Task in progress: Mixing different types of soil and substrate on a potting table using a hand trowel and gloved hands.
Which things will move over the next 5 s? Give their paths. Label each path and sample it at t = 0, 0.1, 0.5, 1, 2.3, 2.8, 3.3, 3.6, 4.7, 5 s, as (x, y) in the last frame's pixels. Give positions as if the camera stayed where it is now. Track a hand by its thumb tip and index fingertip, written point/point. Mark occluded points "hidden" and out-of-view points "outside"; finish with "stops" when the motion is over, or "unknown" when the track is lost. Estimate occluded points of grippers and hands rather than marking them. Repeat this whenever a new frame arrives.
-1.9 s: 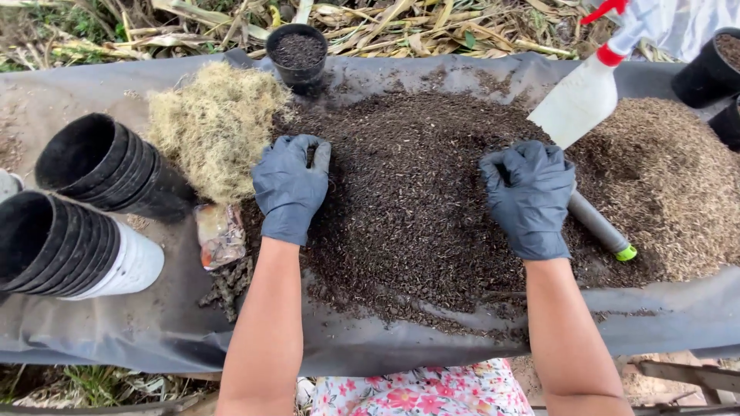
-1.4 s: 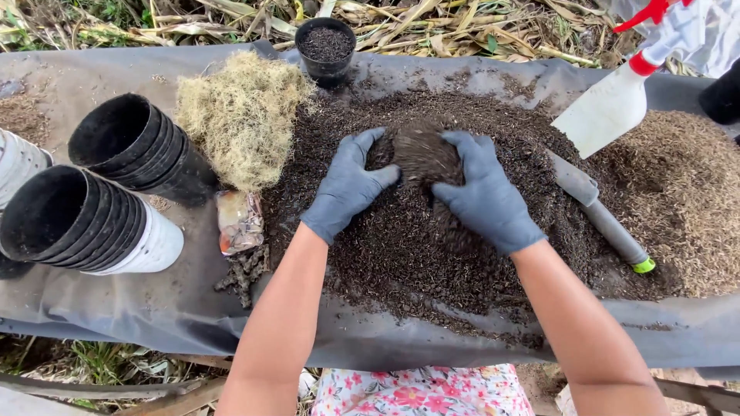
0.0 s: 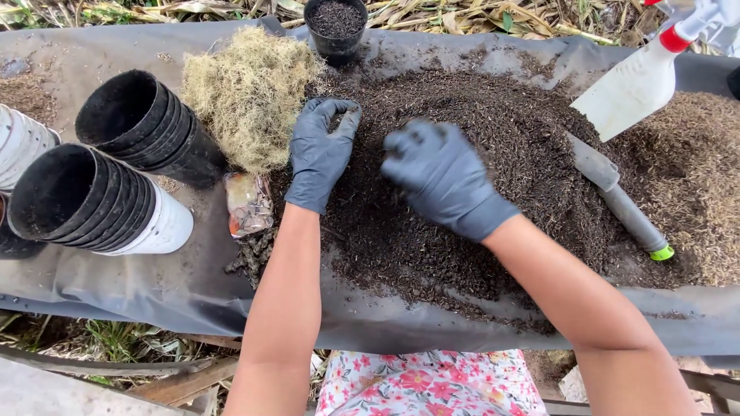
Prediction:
grey hand trowel with green-tipped handle: (612, 192) (612, 192) (612, 192) (612, 192) (615, 151) (684, 228) (623, 201) (595, 138) (595, 229) (508, 219)
left hand: (354, 109)/(354, 106) (363, 112)/(361, 108) (381, 121)/(377, 118) (410, 128)/(400, 93) (409, 141)/(392, 99) (408, 143)/(391, 99) (412, 141)/(395, 99) (386, 133)/(388, 91) (391, 138)/(392, 111) (363, 101)/(371, 90)
right hand: (406, 178)/(390, 165) (453, 156)/(420, 139) (495, 118)/(487, 100) (499, 182)/(500, 142) (625, 184)/(624, 154) (672, 250)/(697, 241) (605, 231)/(618, 221) (595, 169)/(611, 133) (601, 246)/(591, 225) (518, 239)/(524, 215)

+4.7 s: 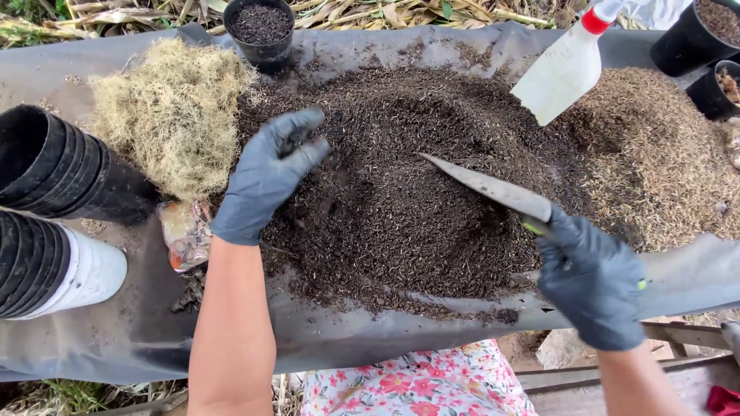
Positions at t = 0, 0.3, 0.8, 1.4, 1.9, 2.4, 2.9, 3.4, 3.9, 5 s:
grey hand trowel with green-tipped handle: (541, 213) (457, 215) (522, 80) (415, 67) (488, 121) (529, 90) (493, 63) (449, 82) (363, 79) (566, 175)
left hand: (324, 147)/(324, 117) (288, 111)/(298, 97) (338, 158)/(314, 95) (278, 102)/(264, 77) (327, 132)/(317, 100) (331, 145)/(327, 121) (286, 104)/(296, 103) (201, 94)/(221, 76) (200, 95)/(220, 82) (312, 176)/(341, 156)
right hand: (549, 229)/(537, 209) (468, 235)/(471, 210) (519, 110)/(523, 91) (432, 95)/(417, 78) (538, 123)/(488, 102) (527, 104)/(526, 120) (506, 92)/(502, 60) (467, 106)/(462, 113) (377, 98)/(374, 90) (561, 191)/(556, 181)

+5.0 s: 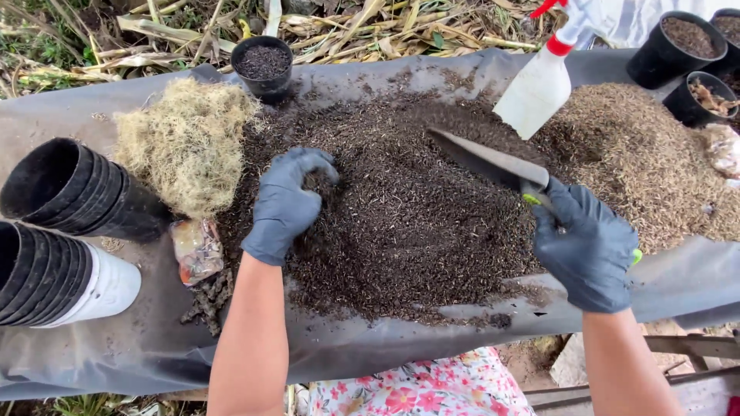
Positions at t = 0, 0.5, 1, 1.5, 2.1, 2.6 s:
grey hand trowel with green-tipped handle: (538, 183) (453, 286) (515, 199) (441, 186) (590, 213) (573, 217)
left hand: (311, 195)/(337, 175) (300, 147)/(315, 132) (314, 148)/(324, 154) (292, 144)/(303, 129) (350, 177)/(344, 141) (351, 170)/(340, 143)
right hand: (540, 199)/(536, 190) (451, 298)/(455, 265) (525, 215)/(514, 193) (468, 201)/(465, 202) (583, 231)/(588, 211) (570, 235)/(572, 244)

